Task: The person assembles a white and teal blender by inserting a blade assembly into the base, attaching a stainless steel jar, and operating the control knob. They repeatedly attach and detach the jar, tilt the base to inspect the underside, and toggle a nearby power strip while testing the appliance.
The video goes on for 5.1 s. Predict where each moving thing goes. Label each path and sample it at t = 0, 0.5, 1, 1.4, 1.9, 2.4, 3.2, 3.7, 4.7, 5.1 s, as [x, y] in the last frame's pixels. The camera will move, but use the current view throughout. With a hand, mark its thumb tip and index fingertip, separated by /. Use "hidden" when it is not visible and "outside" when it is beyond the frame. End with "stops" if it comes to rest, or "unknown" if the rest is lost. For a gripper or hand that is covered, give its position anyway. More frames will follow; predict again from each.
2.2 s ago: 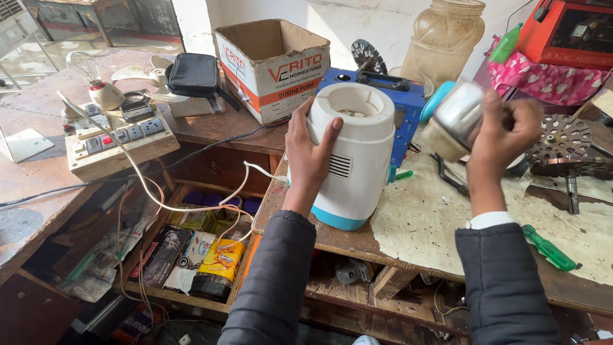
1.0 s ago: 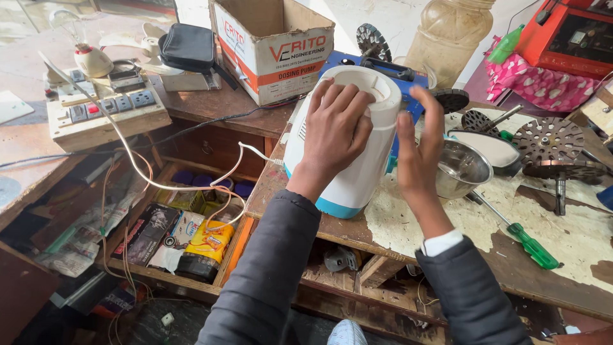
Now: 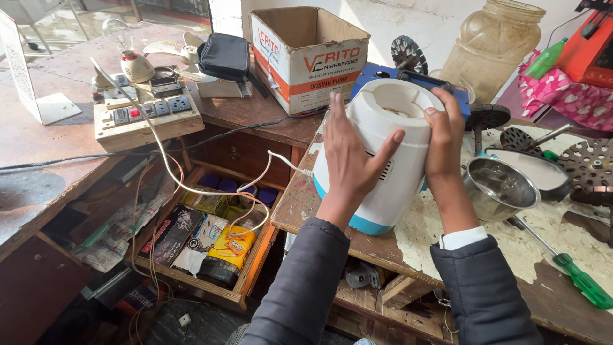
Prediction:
white and teal blender base: [381, 158] [357, 168] [353, 155] [353, 153] [354, 153] [353, 153] [353, 154] [344, 152] [353, 150] [353, 151]
left hand: [400, 133]/[343, 95] [351, 210]/[296, 154] [359, 226]/[307, 189] [343, 201]/[306, 167] [342, 202]/[306, 169] [338, 199]/[306, 170] [322, 201]/[309, 182] [302, 180]/[290, 162] [326, 184]/[306, 149] [324, 184]/[306, 148]
right hand: [436, 110]/[431, 89] [388, 165]/[395, 111] [372, 196]/[374, 166] [360, 198]/[369, 163] [353, 202]/[370, 166] [354, 201]/[368, 166] [357, 210]/[375, 174] [399, 166]/[407, 138] [405, 135]/[408, 135] [412, 143]/[407, 136]

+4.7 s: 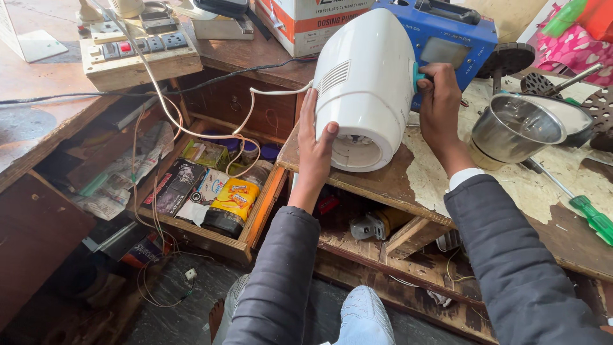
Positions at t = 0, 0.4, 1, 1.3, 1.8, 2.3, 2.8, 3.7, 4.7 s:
left hand: [335, 122]/[312, 90] [333, 122]/[312, 89] [333, 125]/[314, 91] [331, 123]/[313, 90] [331, 126]/[313, 91] [331, 125]/[313, 91] [331, 126]/[313, 91] [363, 149]/[316, 88] [362, 150]/[316, 90]
right hand: [421, 73]/[423, 73] [428, 82]/[423, 73] [432, 85]/[425, 76] [431, 85]/[424, 79] [429, 87]/[422, 84] [428, 86]/[424, 86] [423, 93]/[422, 88] [419, 87]/[424, 87] [418, 85]/[424, 88]

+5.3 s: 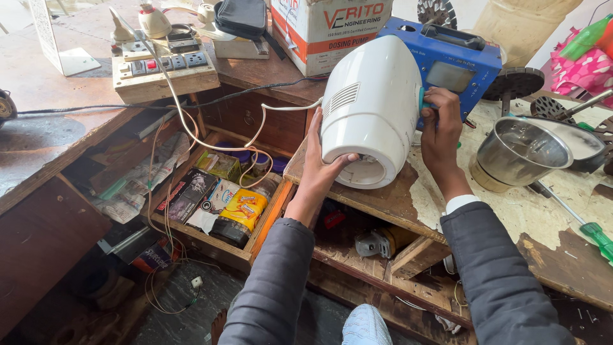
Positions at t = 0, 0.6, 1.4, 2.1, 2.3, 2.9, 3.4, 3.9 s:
right hand: [423, 104]/[425, 99] [425, 94]/[428, 97] [429, 94]/[424, 97] [428, 94]/[424, 97] [425, 98]/[426, 92] [427, 91]/[431, 104] stops

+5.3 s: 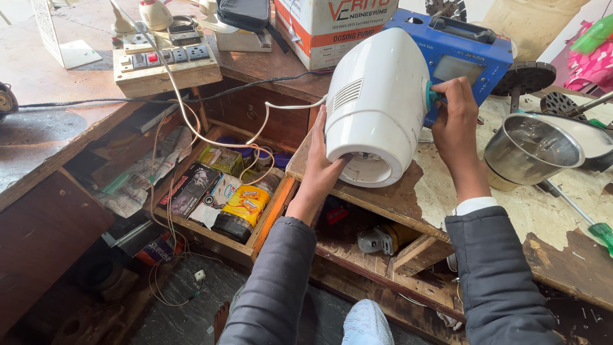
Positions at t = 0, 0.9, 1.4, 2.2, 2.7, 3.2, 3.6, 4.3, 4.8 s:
right hand: [444, 104]/[437, 89] [445, 94]/[440, 95] [437, 88]/[433, 105] [441, 95]/[437, 92] [435, 95]/[433, 86] [441, 96]/[438, 92] [438, 94]/[437, 81] [443, 97]/[439, 89] [443, 98]/[438, 99]

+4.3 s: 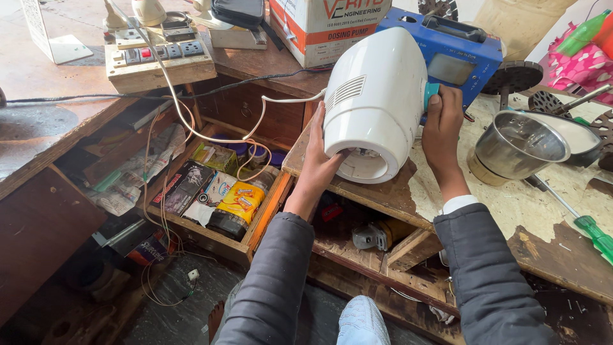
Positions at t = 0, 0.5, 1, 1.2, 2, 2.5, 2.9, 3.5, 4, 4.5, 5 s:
left hand: [353, 150]/[322, 100] [355, 149]/[322, 99] [356, 149]/[322, 100] [356, 149]/[322, 100] [357, 150]/[323, 100] [359, 151]/[324, 100] [359, 151]/[325, 101] [360, 149]/[323, 101] [355, 147]/[320, 102] [353, 145]/[328, 121] [361, 152]/[338, 128]

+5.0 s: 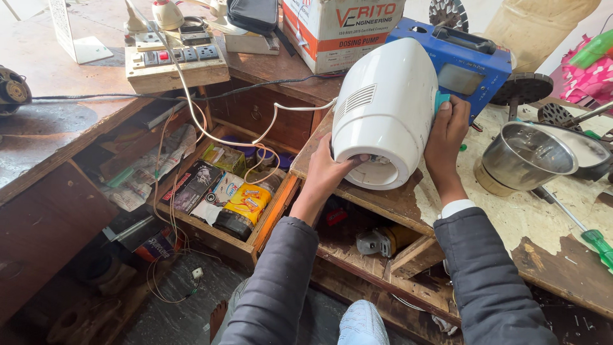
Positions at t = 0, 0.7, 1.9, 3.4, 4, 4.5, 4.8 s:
left hand: [368, 157]/[346, 133] [369, 163]/[348, 124] [364, 160]/[345, 119] [366, 161]/[346, 122] [365, 161]/[344, 122] [363, 161]/[340, 123] [362, 162]/[340, 124]
right hand: [447, 103]/[443, 100] [451, 106]/[446, 105] [457, 115]/[451, 113] [458, 114]/[454, 113] [457, 115]/[452, 113] stops

